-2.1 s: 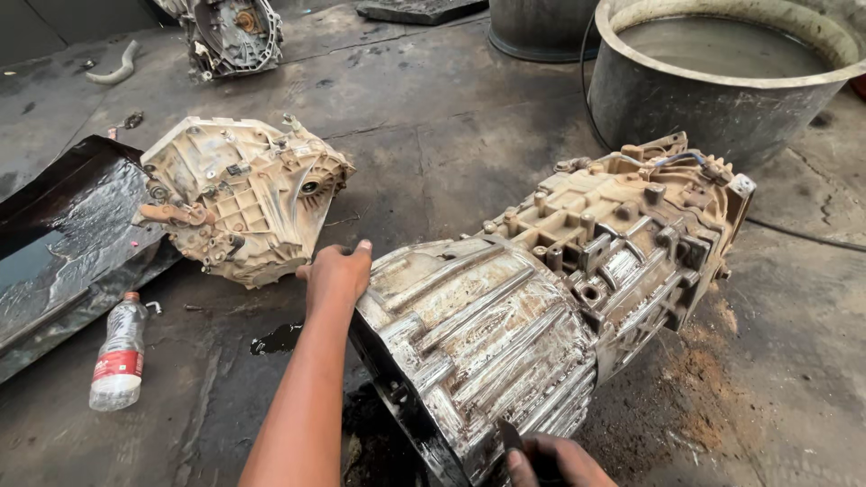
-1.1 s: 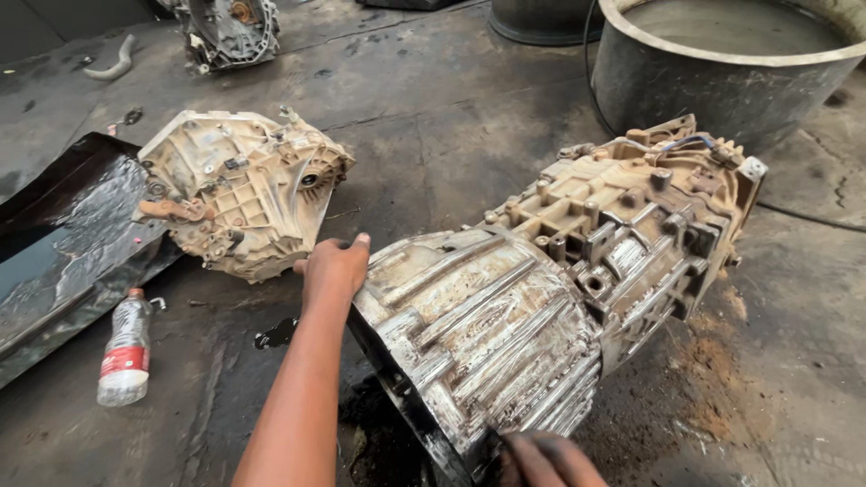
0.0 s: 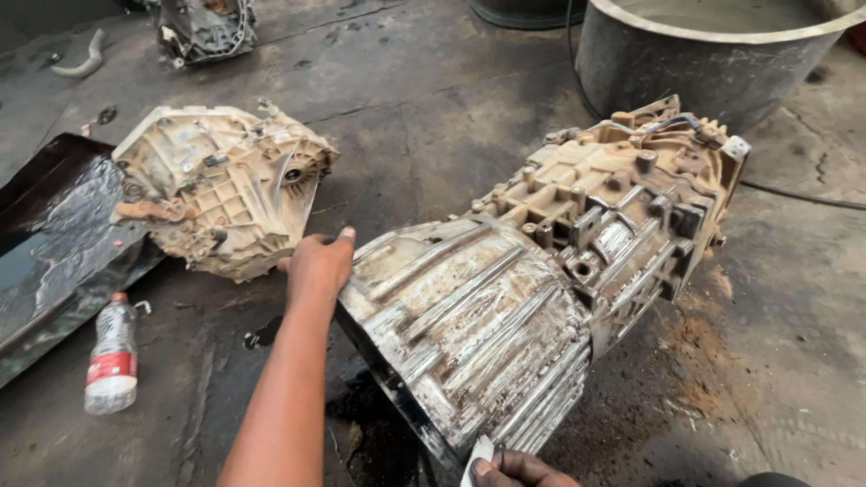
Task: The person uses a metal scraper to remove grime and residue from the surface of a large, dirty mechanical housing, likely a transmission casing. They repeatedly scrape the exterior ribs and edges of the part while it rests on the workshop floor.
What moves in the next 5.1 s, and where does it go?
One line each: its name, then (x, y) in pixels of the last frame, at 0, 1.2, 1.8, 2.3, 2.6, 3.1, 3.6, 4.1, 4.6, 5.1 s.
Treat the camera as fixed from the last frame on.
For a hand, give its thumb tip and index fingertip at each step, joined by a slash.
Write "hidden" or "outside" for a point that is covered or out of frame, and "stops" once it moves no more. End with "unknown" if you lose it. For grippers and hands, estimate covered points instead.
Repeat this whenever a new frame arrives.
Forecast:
flat metal scraper blade: (478, 460) (465, 469) (465, 484) (493, 463) (488, 473) (480, 486) (464, 486) outside outside outside
left hand: (349, 230)/(323, 241) (348, 230)/(323, 239) (346, 227)/(319, 238) (349, 234)/(321, 242) (350, 234)/(324, 243) (352, 231)/(325, 241) (351, 228)/(325, 237) (352, 233)/(326, 240) (351, 237)/(327, 242) (421, 248)/(378, 240)
right hand: (489, 461)/(492, 461) (483, 465)/(469, 463) (483, 469)/(474, 481) (496, 473)/(494, 461) (468, 482)/(472, 473) (473, 483)/(478, 478) (471, 476)/(488, 471) (484, 470)/(499, 480) (492, 479)/outside (668, 465)/(648, 465)

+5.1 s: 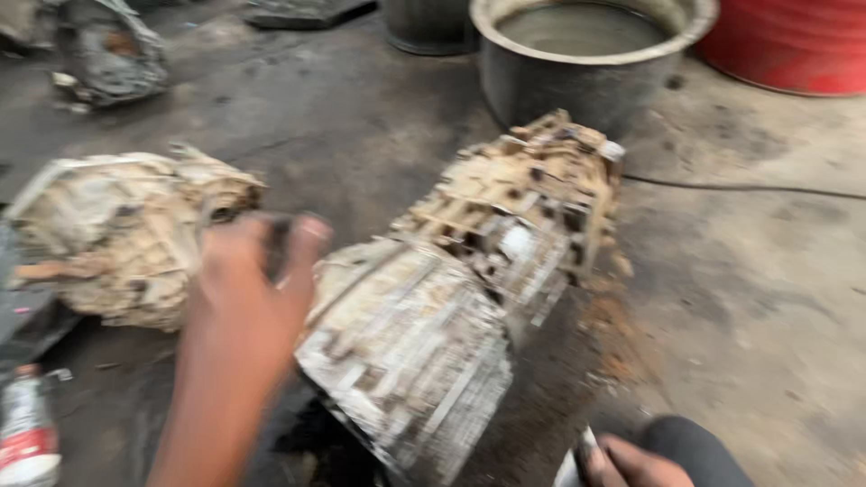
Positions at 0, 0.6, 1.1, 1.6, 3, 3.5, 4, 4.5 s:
flat metal scraper blade: (574, 461) (568, 470) (561, 456) (569, 479) (594, 426) (598, 428) (586, 434) (585, 433)
small black greasy rag: (612, 454) (612, 454) (609, 435) (616, 429) (632, 405) (625, 410) (616, 415) (611, 412)
left hand: (335, 259)/(298, 257) outside outside outside (578, 441)/(577, 443) (602, 431)/(590, 427) (591, 435)/(585, 436) (594, 437)/(588, 436)
right hand: (581, 424)/(568, 428) (613, 455)/(611, 439) (617, 449)/(617, 436) (613, 437)/(620, 428) (632, 414)/(618, 403) (620, 427)/(609, 411) (618, 434)/(608, 421) (617, 433)/(604, 419)

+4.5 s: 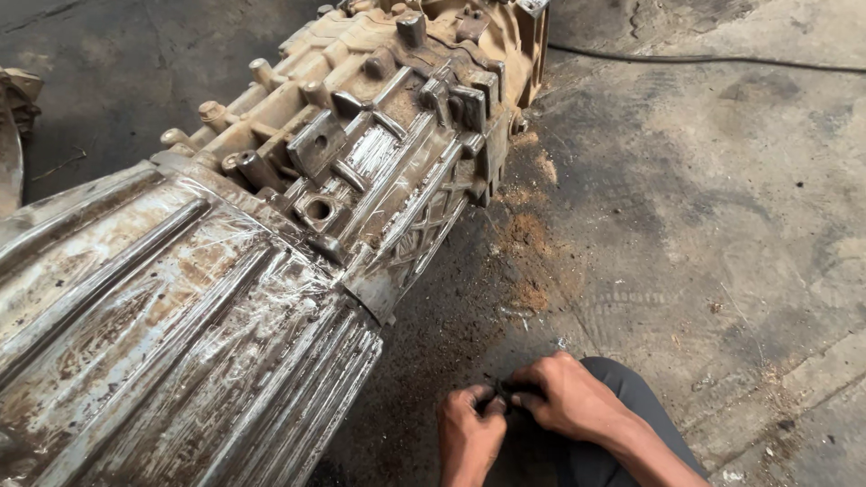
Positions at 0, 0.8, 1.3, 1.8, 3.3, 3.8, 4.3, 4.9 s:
flat metal scraper blade: (492, 394) (503, 354) (506, 362) (514, 477) (566, 396) (609, 344) (469, 227) (445, 198)
left hand: (502, 398)/(496, 395) (491, 333)/(489, 325) (475, 337)/(472, 330) (503, 479)/(495, 457) (381, 447)/(391, 446) (1, 354)/outside outside (68, 283)/(25, 301)
right hand: (525, 398)/(512, 381) (517, 403)/(508, 348) (551, 340)/(552, 337) (545, 472)/(534, 441) (585, 405)/(585, 389) (599, 371)/(616, 354) (481, 243)/(468, 237) (461, 168)/(477, 151)

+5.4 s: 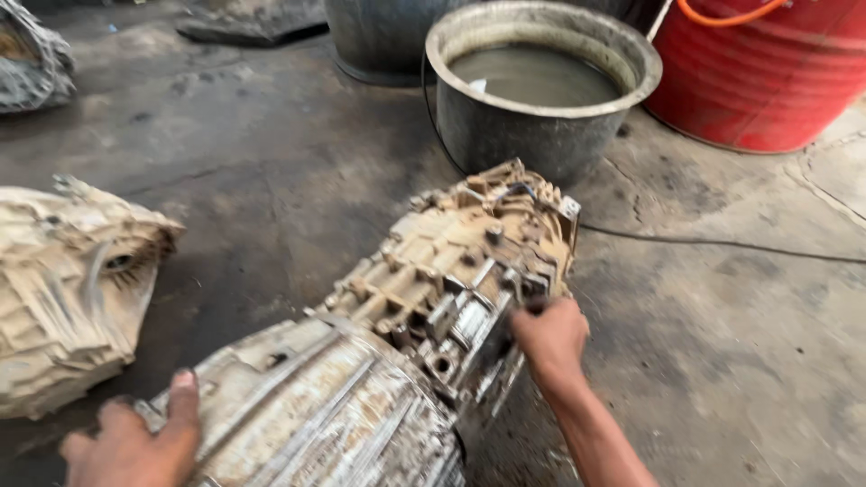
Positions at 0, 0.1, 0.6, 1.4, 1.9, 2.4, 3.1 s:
flat metal scraper blade: (498, 349) (491, 320) (468, 342) (475, 336) (491, 331) (530, 307) hidden
left hand: (176, 383)/(110, 411) (187, 410)/(160, 391) (161, 367)/(88, 419) (187, 370)/(115, 398) (202, 395)/(139, 432) (168, 388)/(97, 435) (165, 372)/(131, 408)
right hand: (518, 310)/(518, 308) (516, 310)/(518, 308) (496, 323)/(499, 323) (501, 315)/(511, 313) (511, 311)/(516, 309) (538, 316)/(528, 309) (479, 353)/(466, 344)

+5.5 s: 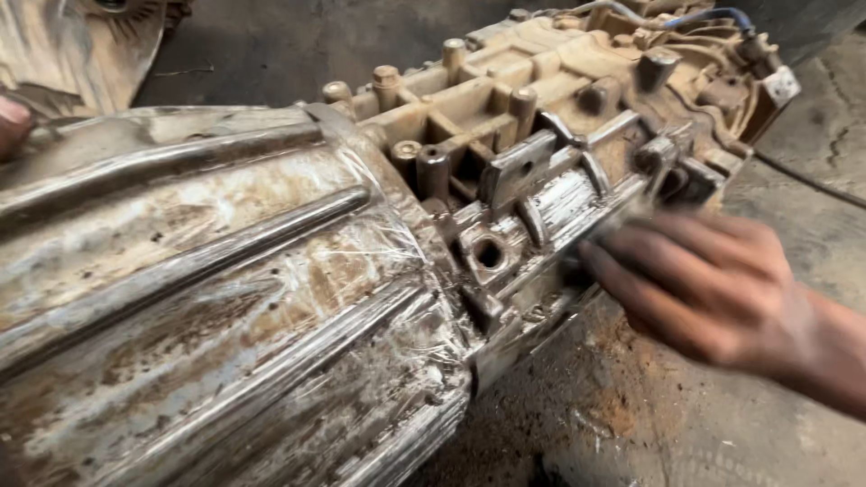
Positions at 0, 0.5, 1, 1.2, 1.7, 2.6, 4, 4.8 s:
flat metal scraper blade: (579, 265) (569, 285) (672, 223) (595, 246) (658, 280) (744, 174) hidden (683, 185)
right hand: (603, 275)/(587, 260) (595, 276)/(587, 268) (698, 219)/(676, 205) (651, 208)/(645, 202) (713, 251)/(691, 246) (736, 177)/(720, 154) (661, 197)/(647, 209) (688, 214)/(663, 176)

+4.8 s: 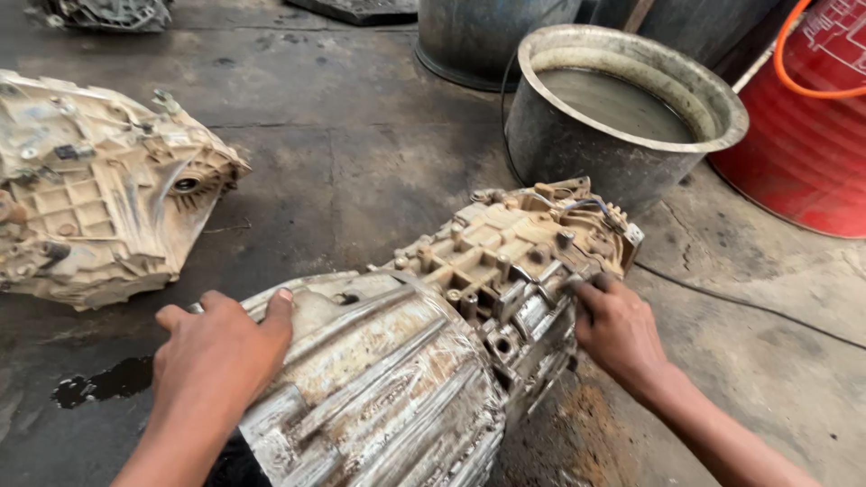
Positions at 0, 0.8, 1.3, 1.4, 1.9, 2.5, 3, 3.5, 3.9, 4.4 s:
flat metal scraper blade: (574, 292) hidden hidden hidden hidden (523, 318) (531, 314) (533, 311) (567, 285) (538, 260)
right hand: (579, 307)/(563, 288) (587, 301)/(566, 289) (593, 308)/(574, 295) (591, 311)/(569, 296) (581, 329)/(564, 314) (548, 325)/(537, 314) (544, 340)/(522, 314) (556, 344)/(542, 334) (572, 291)/(564, 283) (538, 292)/(538, 275)

